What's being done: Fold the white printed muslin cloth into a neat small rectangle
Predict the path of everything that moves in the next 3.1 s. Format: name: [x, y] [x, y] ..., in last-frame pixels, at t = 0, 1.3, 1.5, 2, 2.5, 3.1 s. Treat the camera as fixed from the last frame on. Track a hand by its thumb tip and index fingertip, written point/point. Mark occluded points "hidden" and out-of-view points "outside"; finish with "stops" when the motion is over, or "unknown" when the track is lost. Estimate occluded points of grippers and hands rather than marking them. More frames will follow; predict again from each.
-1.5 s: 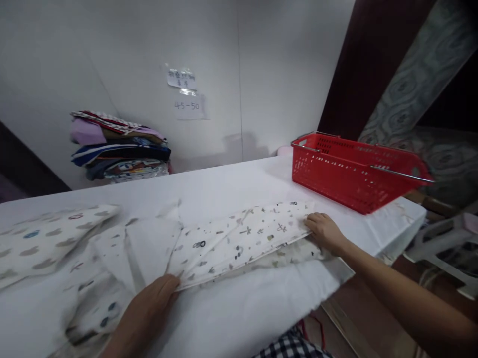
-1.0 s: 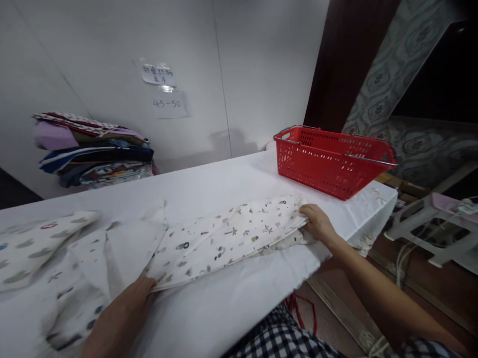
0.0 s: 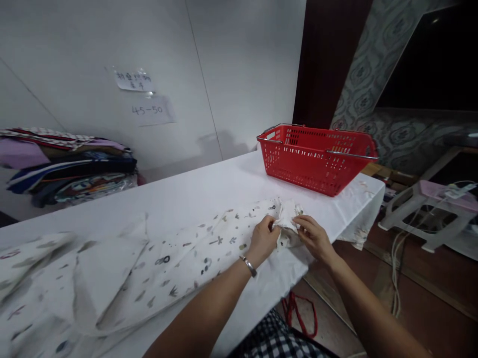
white printed muslin cloth: [172, 266] [168, 268] [169, 268] [175, 266] [185, 268] [181, 266]
left hand: [277, 227]/[278, 227] [278, 221]/[286, 218] [284, 225]/[287, 218] [281, 225]/[283, 219] [261, 241]/[264, 227] [216, 286]/[221, 273]
right hand: [299, 230]/[292, 224] [285, 219]/[278, 209] [284, 218]/[278, 211] [285, 220]/[279, 214] [291, 196]/[293, 191] [290, 187]/[294, 182]

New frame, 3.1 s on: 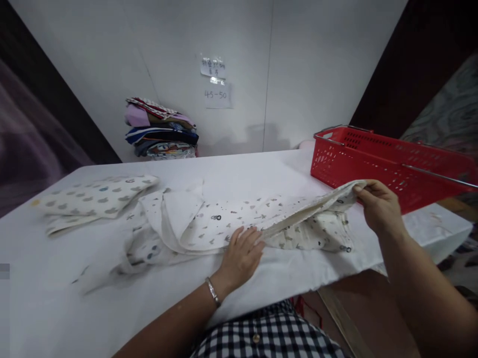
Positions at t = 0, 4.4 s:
white printed muslin cloth: [235, 224] [268, 237]
left hand: [257, 250]/[264, 242] [226, 201]/[223, 205]
right hand: [353, 188]/[358, 185] [317, 240]/[315, 238]

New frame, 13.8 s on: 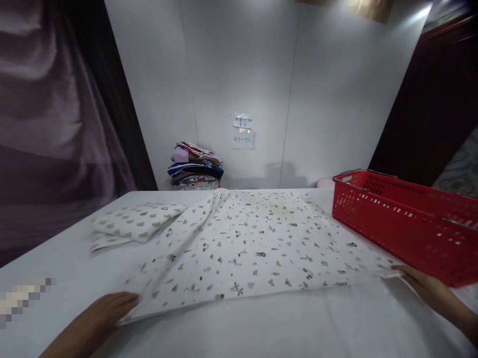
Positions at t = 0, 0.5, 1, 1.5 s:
white printed muslin cloth: [254, 244] [260, 251] [259, 253] [273, 256]

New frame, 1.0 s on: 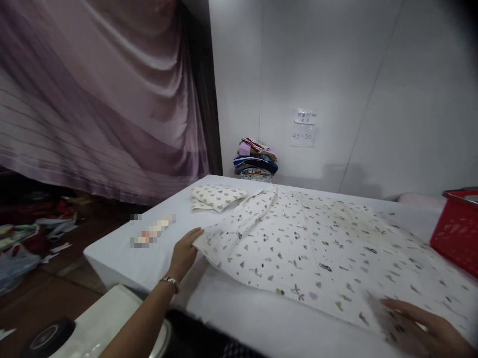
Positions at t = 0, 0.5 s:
white printed muslin cloth: [317, 249] [339, 255]
left hand: [196, 239]/[204, 231] [275, 271]/[290, 258]
right hand: [396, 315]/[389, 306] [292, 252]/[281, 256]

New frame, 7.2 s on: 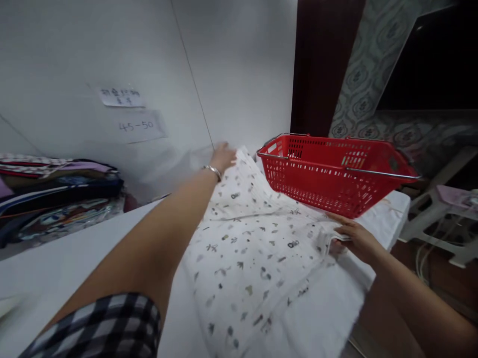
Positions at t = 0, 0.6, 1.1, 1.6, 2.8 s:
white printed muslin cloth: [254, 244] [251, 246] [247, 249] [244, 248] [254, 246]
left hand: [241, 158]/[235, 151] outside/[247, 331] outside/[239, 352] outside/[239, 344] [267, 320]/[271, 311]
right hand: [332, 231]/[323, 214] [337, 227]/[331, 215] [339, 231]/[339, 223] [342, 240]/[345, 238] [341, 234]/[344, 232]

